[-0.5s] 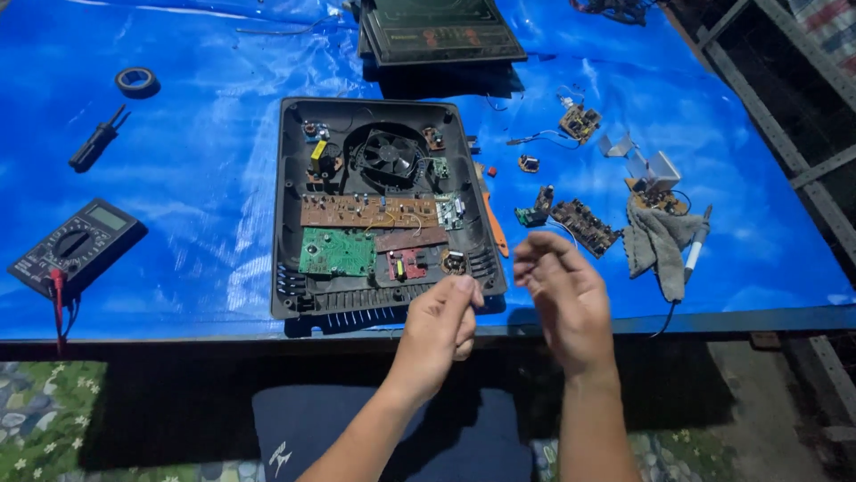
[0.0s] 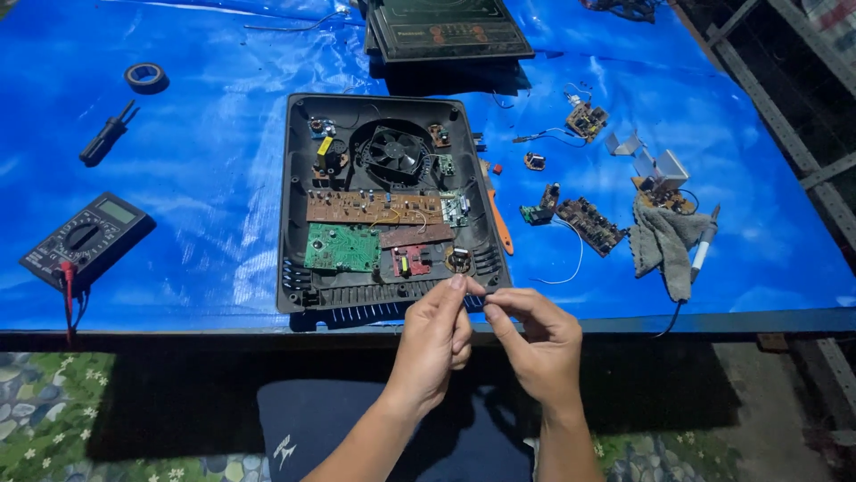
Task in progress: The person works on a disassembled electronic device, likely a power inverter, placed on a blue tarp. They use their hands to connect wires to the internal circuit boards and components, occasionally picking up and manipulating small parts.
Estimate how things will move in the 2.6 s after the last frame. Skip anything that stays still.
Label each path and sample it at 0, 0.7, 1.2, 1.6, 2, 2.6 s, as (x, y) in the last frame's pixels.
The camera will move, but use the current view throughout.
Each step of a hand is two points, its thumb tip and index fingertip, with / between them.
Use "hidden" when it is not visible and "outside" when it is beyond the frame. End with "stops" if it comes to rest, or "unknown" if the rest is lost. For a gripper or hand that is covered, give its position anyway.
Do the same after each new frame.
thin black wire: (484, 295) (511, 295) (506, 310) (472, 326) (477, 343) (485, 389)
left hand: (455, 279)/(482, 293) (476, 318)/(477, 319) (473, 330)/(474, 325) (479, 366)/(479, 344) (530, 429)/(519, 384) (487, 398)/(471, 407)
right hand: (486, 316)/(490, 299) (483, 338)/(483, 321) (475, 357)/(470, 348) (491, 372)/(481, 369) (516, 410)/(489, 406) (492, 405)/(486, 403)

